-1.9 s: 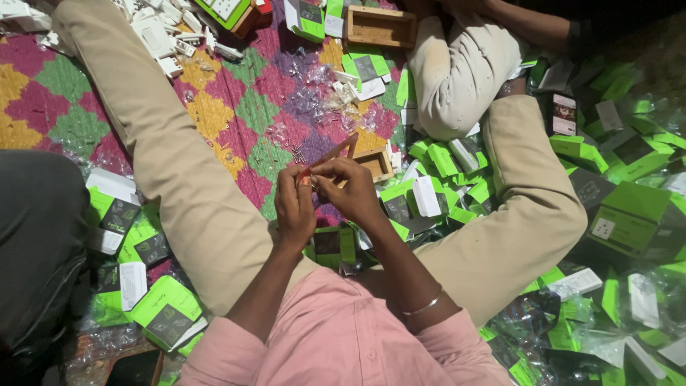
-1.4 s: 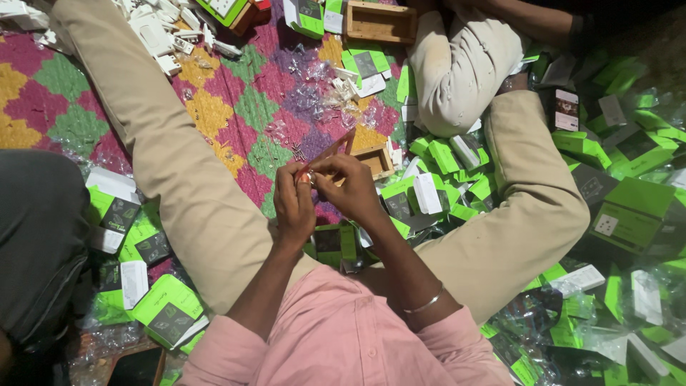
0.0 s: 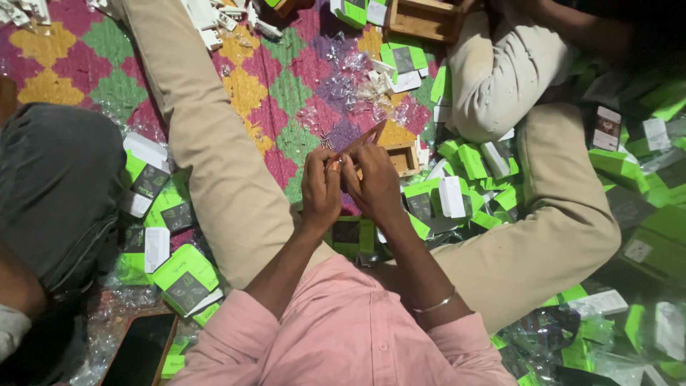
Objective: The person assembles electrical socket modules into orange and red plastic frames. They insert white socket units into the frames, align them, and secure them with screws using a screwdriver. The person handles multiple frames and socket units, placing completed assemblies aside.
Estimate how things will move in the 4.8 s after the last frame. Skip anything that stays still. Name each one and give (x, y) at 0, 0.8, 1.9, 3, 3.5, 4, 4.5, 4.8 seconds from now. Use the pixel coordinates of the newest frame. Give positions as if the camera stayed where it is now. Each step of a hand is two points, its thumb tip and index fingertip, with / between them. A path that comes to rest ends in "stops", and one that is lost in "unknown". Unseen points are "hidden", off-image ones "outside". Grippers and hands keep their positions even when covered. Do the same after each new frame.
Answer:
red plastic frame with white socket: (356, 145) (356, 146) (365, 144) (364, 145) (364, 145) (360, 152) (370, 150) (372, 149)
left hand: (333, 164)/(333, 157) (331, 165)/(331, 156) (337, 168)/(338, 159) (339, 170)/(338, 158) (339, 174)/(338, 161) (316, 155)/(322, 150) (334, 164)/(341, 158) (337, 172)/(342, 170)
right hand: (344, 161)/(349, 159) (343, 160)/(347, 157) (354, 156)/(352, 159) (353, 160)/(355, 160) (353, 160)/(354, 160) (405, 135)/(400, 128) (417, 131)/(408, 127) (419, 131)/(410, 127)

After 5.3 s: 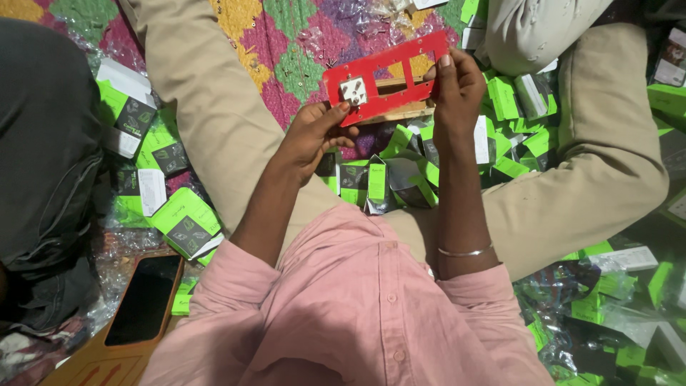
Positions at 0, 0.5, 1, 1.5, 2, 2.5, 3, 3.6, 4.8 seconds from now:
red plastic frame with white socket: (388, 78) (382, 82) (232, 16) (144, 7) (132, 15) (230, 5) (359, 58) (367, 61) (364, 66)
left hand: (345, 103)/(353, 111) (348, 115)/(355, 118) (241, 67)/(249, 75) (181, 70)/(194, 69) (172, 78)/(185, 75) (238, 70)/(258, 78) (341, 108)/(352, 109) (348, 114)/(352, 123) (348, 116)/(345, 135)
right hand: (447, 56)/(436, 54) (440, 58)/(430, 51) (384, 55)/(384, 54) (292, 68)/(294, 65) (272, 75)/(276, 73) (320, 94)/(324, 89) (358, 113)/(357, 102) (353, 112)/(354, 102) (351, 114)/(355, 106)

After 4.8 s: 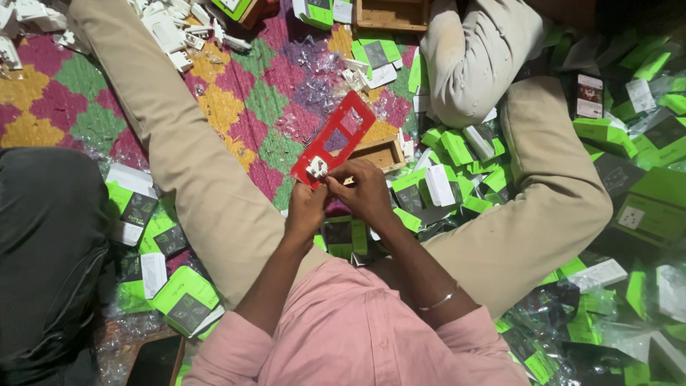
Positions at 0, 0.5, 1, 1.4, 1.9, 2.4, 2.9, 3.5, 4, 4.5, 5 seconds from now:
red plastic frame with white socket: (334, 140) (337, 142) (337, 145) (336, 144) (334, 143) (331, 140) (326, 133) (324, 132) (322, 131) (317, 134) (314, 131)
left hand: (327, 182)/(327, 199) (325, 184)/(322, 200) (323, 183)/(318, 188) (323, 183)/(318, 190) (322, 182)/(318, 191) (320, 181)/(316, 184) (321, 177)/(320, 183) (321, 178)/(325, 184) (320, 175)/(321, 188) (315, 175)/(317, 186) (311, 176)/(313, 187)
right hand: (329, 181)/(332, 174) (330, 182)/(334, 176) (329, 183)/(333, 176) (329, 185)/(330, 175) (328, 183)/(328, 176) (324, 177)/(329, 173) (328, 180)/(326, 168) (328, 181)/(324, 169) (326, 179)/(323, 170) (324, 180)/(319, 173) (322, 178)/(314, 163)

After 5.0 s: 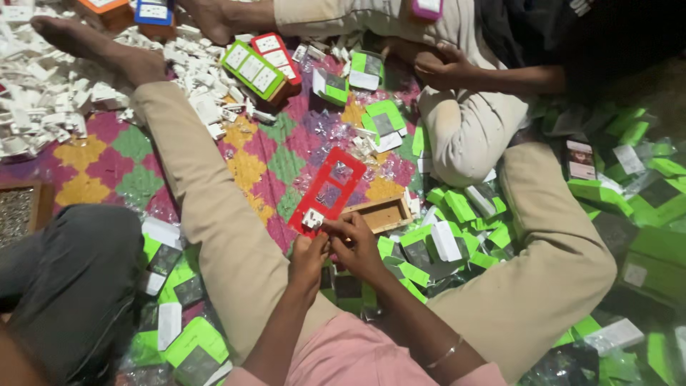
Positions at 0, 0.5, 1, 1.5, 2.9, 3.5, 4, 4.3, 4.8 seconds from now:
red plastic frame with white socket: (328, 193) (329, 193) (331, 191) (332, 193) (338, 200) (337, 207) (338, 202) (335, 203) (362, 226)
left hand: (324, 234)/(325, 245) (327, 232)/(328, 242) (328, 234)/(328, 249) (328, 232)/(332, 244) (327, 241)/(321, 248) (328, 242)/(321, 246) (326, 239)/(323, 250) (323, 239)/(324, 242) (331, 239)/(327, 226)
right hand: (334, 237)/(326, 223) (332, 237)/(325, 225) (335, 238)/(328, 223) (335, 238)/(330, 227) (334, 242)/(338, 215) (331, 246)/(332, 214) (332, 243)/(337, 205) (332, 247)/(334, 208) (397, 202)/(391, 189)

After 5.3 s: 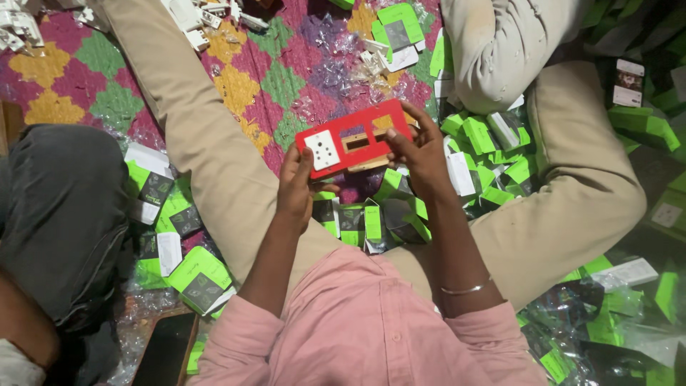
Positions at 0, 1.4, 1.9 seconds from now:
red plastic frame with white socket: (355, 139) (283, 127) (281, 129)
left hand: (306, 150)/(316, 143) (238, 142)/(247, 135) (235, 146)/(246, 140)
right hand: (390, 133)/(400, 105) (357, 179)/(367, 174) (363, 181)/(363, 168)

